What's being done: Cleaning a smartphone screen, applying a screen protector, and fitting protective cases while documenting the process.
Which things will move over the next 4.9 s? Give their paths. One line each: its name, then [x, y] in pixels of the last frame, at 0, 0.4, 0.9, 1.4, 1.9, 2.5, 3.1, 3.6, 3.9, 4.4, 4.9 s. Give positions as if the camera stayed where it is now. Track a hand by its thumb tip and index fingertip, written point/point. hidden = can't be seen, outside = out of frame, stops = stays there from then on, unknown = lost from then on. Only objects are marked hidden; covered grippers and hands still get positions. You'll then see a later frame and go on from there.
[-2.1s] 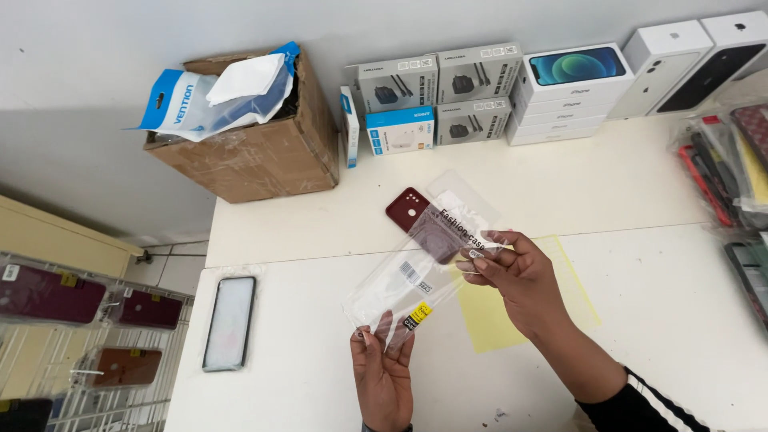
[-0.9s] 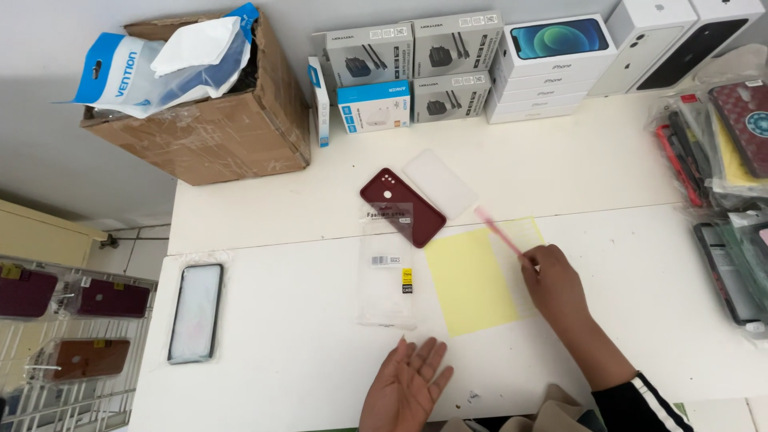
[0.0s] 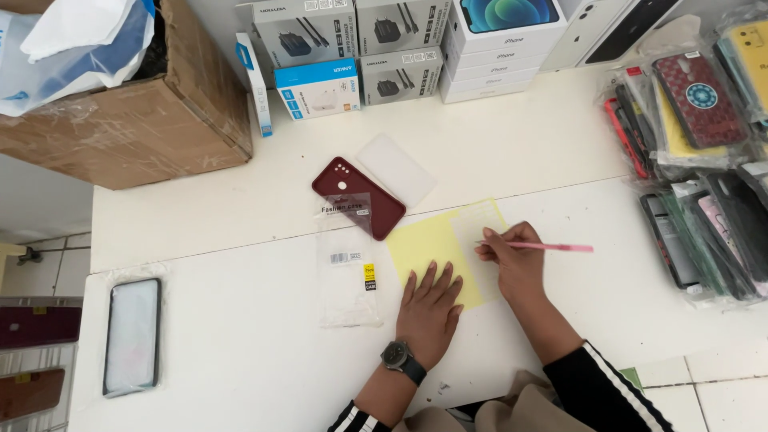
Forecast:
pink pen: [538, 246] [499, 205] [493, 205] [491, 208] [491, 207] [491, 207] [490, 209] [492, 209] [491, 209] [495, 210] [498, 209]
right hand: [487, 229]/[507, 243] [461, 200]/[479, 216] [458, 202]/[476, 218] [462, 203]/[476, 218] [461, 201]/[477, 217] [461, 203]/[478, 218] [464, 204]/[480, 218] [466, 202]/[480, 218] stops

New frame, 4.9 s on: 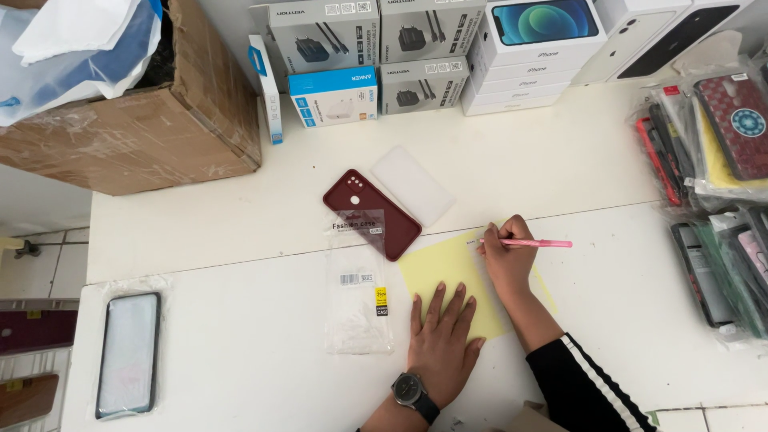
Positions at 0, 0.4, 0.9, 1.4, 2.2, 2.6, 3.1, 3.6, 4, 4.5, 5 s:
clear plastic case bag: [358, 282] [358, 282] [358, 282] [358, 282] [358, 282] [358, 282] [337, 284] [338, 293] [338, 309] stops
pink pen: [527, 242] [525, 241] [523, 241] [519, 241] [558, 220] [555, 259] stops
left hand: [481, 337]/[473, 300] [481, 337]/[473, 299] [481, 337]/[473, 299] [481, 337]/[473, 299] [481, 341]/[473, 302] [482, 343]/[475, 309] [392, 324]/[363, 289] [402, 329]/[372, 293] [413, 342]/[396, 306] [459, 351]/[448, 311] [458, 349]/[448, 310]
right hand: [491, 226]/[505, 244] [490, 226]/[505, 244] [492, 226]/[506, 244] [482, 227]/[499, 246] [531, 231]/[545, 223] [547, 267]/[560, 251] [433, 233]/[419, 210] [434, 227]/[425, 209] [508, 243]/[508, 228] [480, 248]/[479, 242] [479, 248]/[480, 243]

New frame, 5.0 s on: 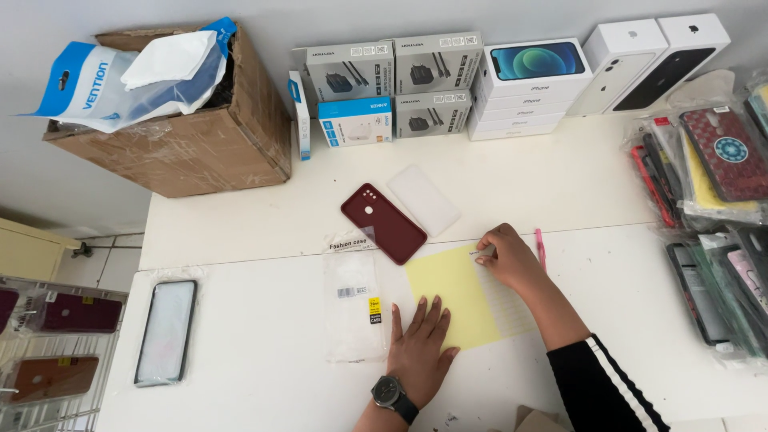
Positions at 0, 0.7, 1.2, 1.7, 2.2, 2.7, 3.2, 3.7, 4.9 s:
maroon floral phone case: [384, 223] [384, 223] [384, 223] [384, 223] [384, 223] [382, 220] [404, 218] [448, 356] [439, 392]
small white label sticker: [474, 253] [473, 254] [473, 254] [473, 256] [474, 255] [481, 253] [477, 267] [475, 305] [424, 379]
left hand: [455, 348]/[447, 312] [453, 348]/[447, 313] [452, 348]/[446, 313] [452, 347]/[446, 314] [451, 348]/[447, 314] [419, 258]/[408, 244] [371, 263]/[376, 266] outside/[406, 352] [440, 396]/[430, 345]
right hand: [480, 258]/[481, 255] [480, 259]/[481, 255] [477, 256]/[481, 254] [477, 255]/[482, 257] [476, 255]/[482, 253] [484, 256]/[488, 253] [481, 271]/[480, 276] [483, 305]/[492, 310] [427, 373]/[431, 375]

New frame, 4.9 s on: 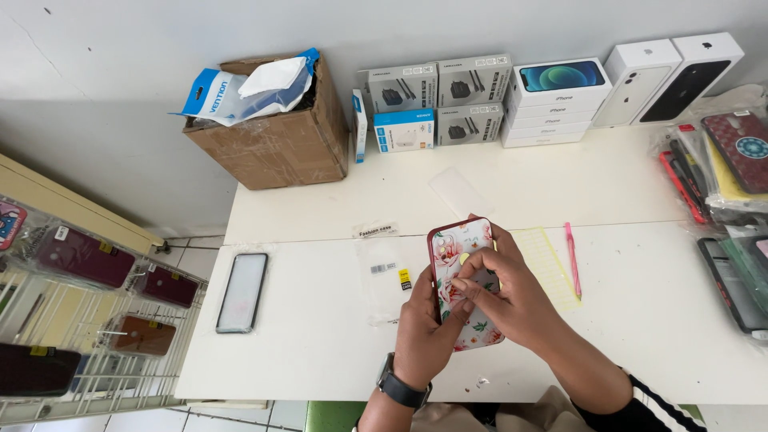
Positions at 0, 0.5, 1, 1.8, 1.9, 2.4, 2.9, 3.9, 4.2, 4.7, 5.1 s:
maroon floral phone case: [466, 283] [466, 286] [463, 284] [460, 279] [459, 278] [457, 278] [456, 278] [457, 284] [456, 279] [416, 282] [422, 275]
left hand: [467, 299]/[460, 262] [469, 299]/[461, 262] [466, 297]/[458, 262] [459, 294]/[453, 261] [457, 293]/[451, 261] [461, 293]/[448, 262] [457, 293]/[448, 264] [462, 295]/[448, 266] [452, 290]/[423, 248] [398, 260]/[421, 251] [406, 257]/[435, 249]
right hand: [457, 282]/[461, 285] [457, 285]/[462, 286] [453, 282]/[459, 286] [458, 284]/[455, 279] [459, 284]/[456, 279] [458, 281]/[462, 282] [445, 275]/[455, 276] [455, 270]/[486, 250] [467, 278]/[495, 250] [474, 247]/[469, 248] [466, 225]/[468, 207]

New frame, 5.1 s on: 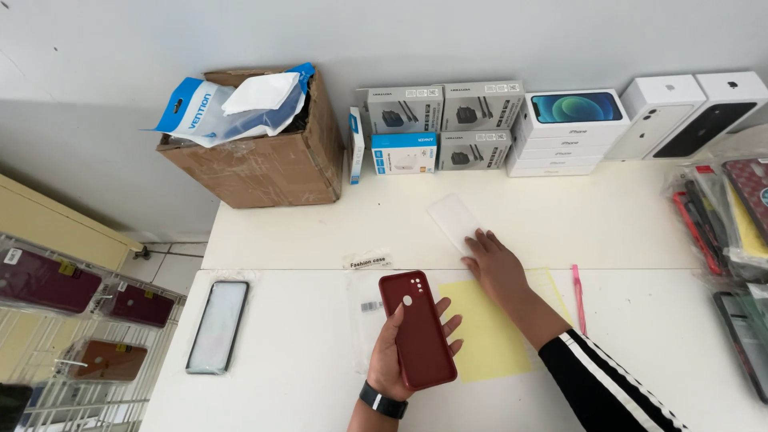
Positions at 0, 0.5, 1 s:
white foam insert: [460, 226] [449, 247] [421, 322]
left hand: [401, 309]/[432, 295] [388, 302]/[426, 289] [384, 313]/[453, 297]
right hand: [465, 259]/[468, 239] [488, 272]/[478, 258] [443, 364]/[422, 344]

